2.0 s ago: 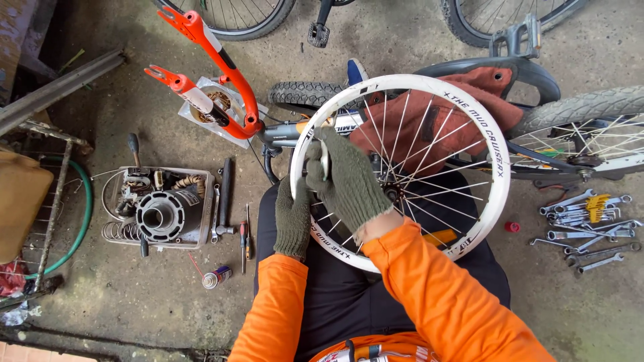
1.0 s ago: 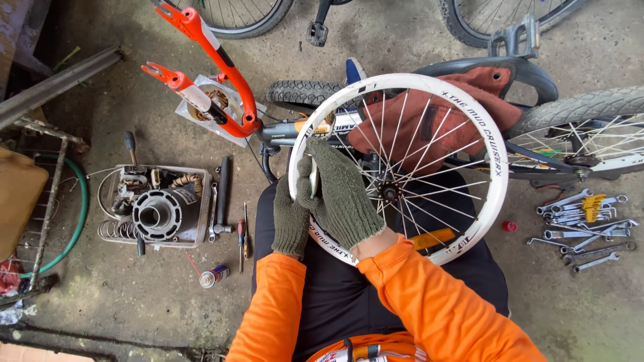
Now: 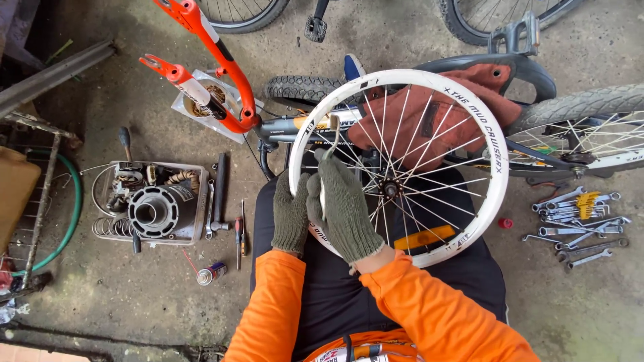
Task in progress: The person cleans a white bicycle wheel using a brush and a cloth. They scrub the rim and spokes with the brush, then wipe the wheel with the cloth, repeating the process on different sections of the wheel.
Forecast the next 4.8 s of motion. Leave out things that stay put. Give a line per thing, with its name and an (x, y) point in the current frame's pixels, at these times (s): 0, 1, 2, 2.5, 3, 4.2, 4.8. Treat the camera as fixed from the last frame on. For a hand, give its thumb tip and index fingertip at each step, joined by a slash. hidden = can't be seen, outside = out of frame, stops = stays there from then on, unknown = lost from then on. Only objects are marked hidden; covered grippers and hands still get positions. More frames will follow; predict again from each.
white spoked bicycle wheel: (397, 172) (396, 178) (390, 176) (390, 174) (391, 173) (382, 173) (380, 172)
green and white toothbrush: (327, 158) (329, 144) (305, 184) (312, 191) (334, 231) (470, 252) (513, 216)
left hand: (316, 185)/(305, 173) (306, 186)/(300, 177) (265, 185)/(289, 174) (266, 181)/(291, 175) (289, 178)/(298, 176) (293, 176)/(296, 177) (296, 176)/(296, 176)
right hand: (325, 163)/(311, 152) (332, 134)/(312, 130) (312, 206)/(321, 180) (315, 194)/(331, 200) (339, 241)/(351, 240) (484, 264)/(485, 264) (527, 234)/(524, 230)

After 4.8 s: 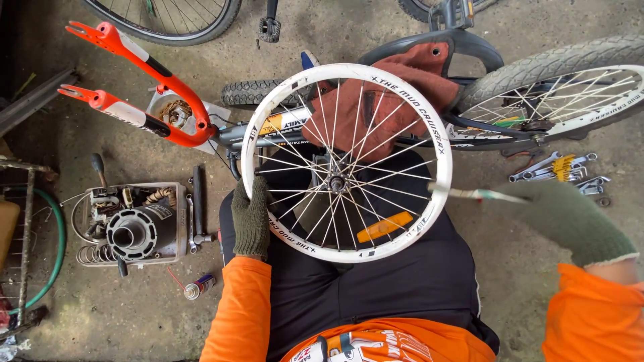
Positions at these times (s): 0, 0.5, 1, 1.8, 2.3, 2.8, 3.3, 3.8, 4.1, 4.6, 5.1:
white spoked bicycle wheel: (345, 167) (343, 168) (344, 168) (345, 166) (349, 167) (347, 168) (347, 169) (354, 169) stops
green and white toothbrush: (483, 194) (475, 178) (478, 168) (429, 92) (456, 135) (454, 120) (394, 96) (289, 115) (331, 93) (291, 133) (287, 140)
left hand: (259, 182)/(262, 182) (259, 182)/(261, 180) (259, 181)/(260, 178) (260, 180)/(260, 178) (262, 181)/(263, 180) (261, 181)/(259, 177) (262, 182)/(258, 176) (271, 179)/(257, 174) (274, 178)/(263, 179) (280, 182)/(274, 178) (272, 184)/(267, 176)
right hand: (496, 212)/(496, 207) (483, 198)/(497, 205) (488, 181)/(493, 180) (434, 106)/(445, 102) (460, 150)/(469, 140) (458, 143)/(463, 118) (392, 126)/(393, 98) (309, 155)/(291, 116) (335, 117)/(337, 87) (299, 160)/(304, 133) (303, 172)/(293, 129)

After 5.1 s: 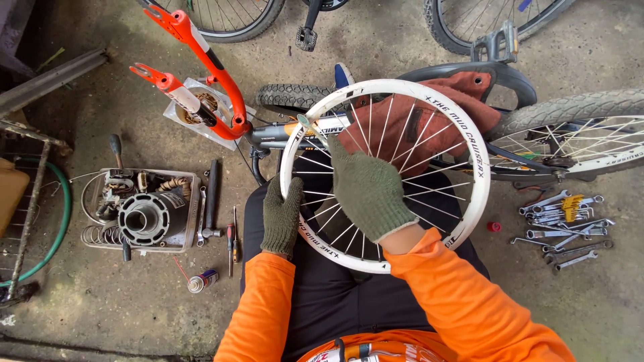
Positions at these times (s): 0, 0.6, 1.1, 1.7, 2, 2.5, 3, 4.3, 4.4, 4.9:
green and white toothbrush: (326, 143) (331, 140) (332, 139) (350, 123) (319, 158) (326, 150) (323, 148) (396, 172) (400, 184) (410, 218)
left hand: (298, 184)/(292, 175) (298, 183)/(292, 174) (305, 178)/(288, 169) (300, 182)/(292, 173) (299, 182)/(293, 173) (302, 172)/(292, 175) (309, 174)/(295, 178) (303, 179)/(290, 173) (296, 183)/(291, 175) (292, 181)/(288, 175)
right hand: (339, 175)/(332, 133) (349, 164)/(343, 134) (349, 162)/(349, 128) (357, 146)/(362, 123) (334, 170)/(333, 145) (324, 157)/(318, 162) (326, 139)/(315, 139) (395, 212)/(397, 170) (404, 227)/(407, 182) (415, 241)/(416, 212)

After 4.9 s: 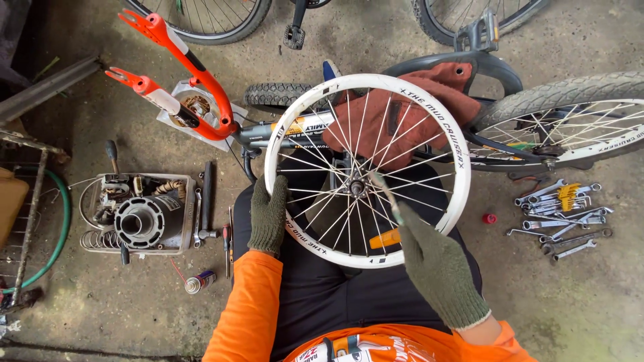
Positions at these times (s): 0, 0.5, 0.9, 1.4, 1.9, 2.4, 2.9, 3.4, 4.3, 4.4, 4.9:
green and white toothbrush: (396, 212) (389, 235) (376, 213) (377, 214) (371, 208) (370, 210) stops
left hand: (282, 182)/(279, 176) (282, 182)/(269, 173) (320, 196)/(293, 169) (354, 202)/(353, 175) (357, 194)/(354, 175) (356, 193)/(351, 179) (354, 195)/(349, 181) stops
right hand: (403, 235)/(402, 207) (396, 258)/(394, 231) (380, 239)/(383, 210) (379, 236)/(386, 211) (375, 237)/(379, 210) (375, 239)/(378, 214) (377, 242)/(379, 215) (380, 241)/(382, 214) stops

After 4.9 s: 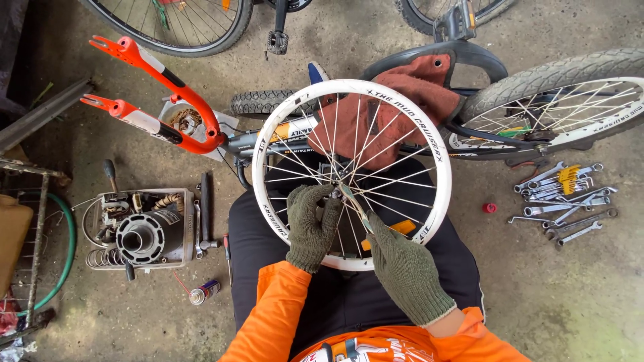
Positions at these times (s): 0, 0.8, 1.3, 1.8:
right hand: (371, 244)/(374, 214) (364, 246)/(363, 206) (367, 250)/(363, 220) (363, 250)/(363, 214)

